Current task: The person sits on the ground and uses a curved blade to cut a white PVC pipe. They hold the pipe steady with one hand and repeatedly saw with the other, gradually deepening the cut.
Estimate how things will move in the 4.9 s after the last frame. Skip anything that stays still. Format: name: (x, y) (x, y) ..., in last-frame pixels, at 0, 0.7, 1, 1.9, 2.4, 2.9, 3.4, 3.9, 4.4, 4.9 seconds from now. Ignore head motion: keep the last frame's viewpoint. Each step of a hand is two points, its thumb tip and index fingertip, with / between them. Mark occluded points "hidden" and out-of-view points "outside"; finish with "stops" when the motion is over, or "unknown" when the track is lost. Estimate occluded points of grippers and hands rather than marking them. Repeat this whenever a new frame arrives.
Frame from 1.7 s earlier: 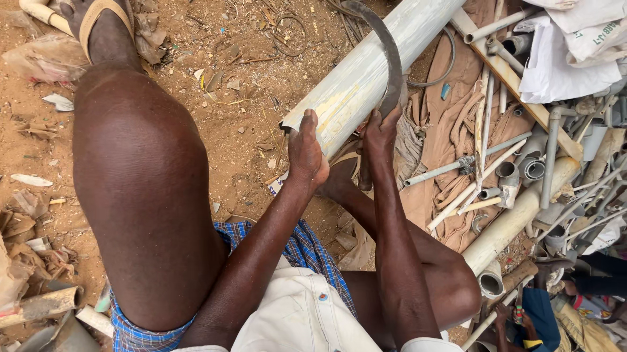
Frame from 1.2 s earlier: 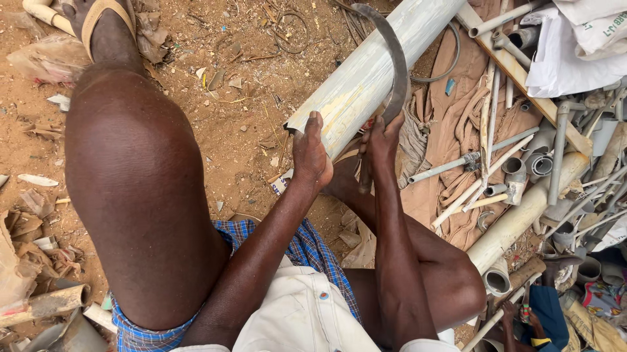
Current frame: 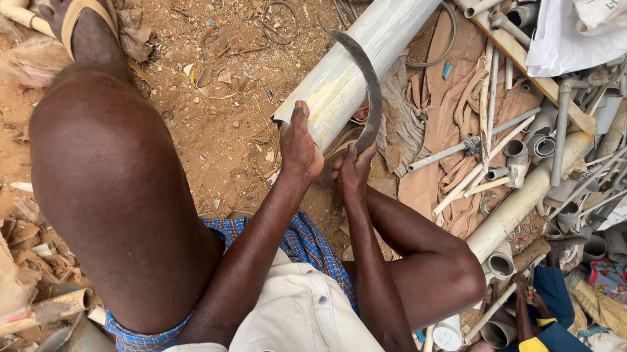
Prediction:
curved metal sickle: (374, 106) (359, 109) (378, 69) (360, 101) (373, 78) (380, 79) (363, 100) (358, 108) (372, 87) (383, 74)
right hand: (351, 144)/(370, 132) (343, 151)/(361, 139) (363, 104)/(381, 91) (347, 142)/(361, 127) (359, 119)/(377, 104) (364, 115)/(380, 102) (354, 138)/(369, 125) (349, 149)/(363, 136) (359, 122)/(377, 107) (365, 115)/(381, 103)

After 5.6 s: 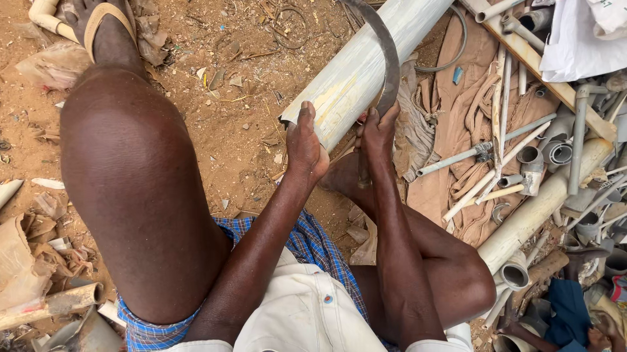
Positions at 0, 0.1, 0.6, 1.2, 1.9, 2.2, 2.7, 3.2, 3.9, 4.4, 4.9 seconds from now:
curved metal sickle: (392, 72) (381, 78) (393, 71) (382, 81) (384, 82) (362, 99) (380, 80) (376, 89) (378, 92) (351, 114) (369, 91)
wide white PVC pipe: (365, 64) (359, 66) (366, 63) (365, 63) (364, 67) (358, 69) (361, 67) (363, 65) (366, 69) (359, 74) (361, 71)
left hand: (303, 105)/(309, 108) (300, 106)/(308, 107) (303, 104)/(309, 107) (300, 106)/(306, 108) (301, 106)/(308, 109) (299, 106)/(306, 108) (301, 107)/(309, 109) (300, 106)/(304, 107) (300, 110)/(307, 111) (292, 112)/(304, 109) (296, 115)/(302, 117)
right hand: (370, 111)/(390, 99) (361, 123)/(380, 111) (371, 108)/(393, 96) (362, 124)/(380, 111) (362, 123)/(381, 111) (347, 139)/(365, 126) (361, 118)/(376, 109) (356, 133)/(376, 121) (358, 132)/(375, 121) (339, 150)/(356, 137) (354, 131)/(371, 117)

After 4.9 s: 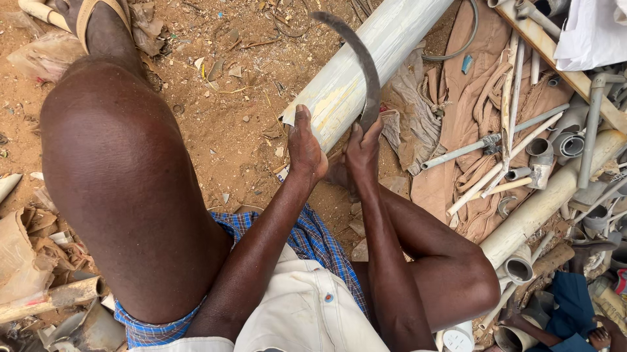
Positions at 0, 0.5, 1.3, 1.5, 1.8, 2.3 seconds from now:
curved metal sickle: (372, 85) (380, 79) (377, 81) (351, 113) (372, 97) (348, 116)
right hand: (356, 126)/(375, 112) (363, 117)/(379, 105) (358, 124)/(376, 111) (339, 152)/(354, 138) (352, 138)/(368, 126) (335, 159)/(346, 149)

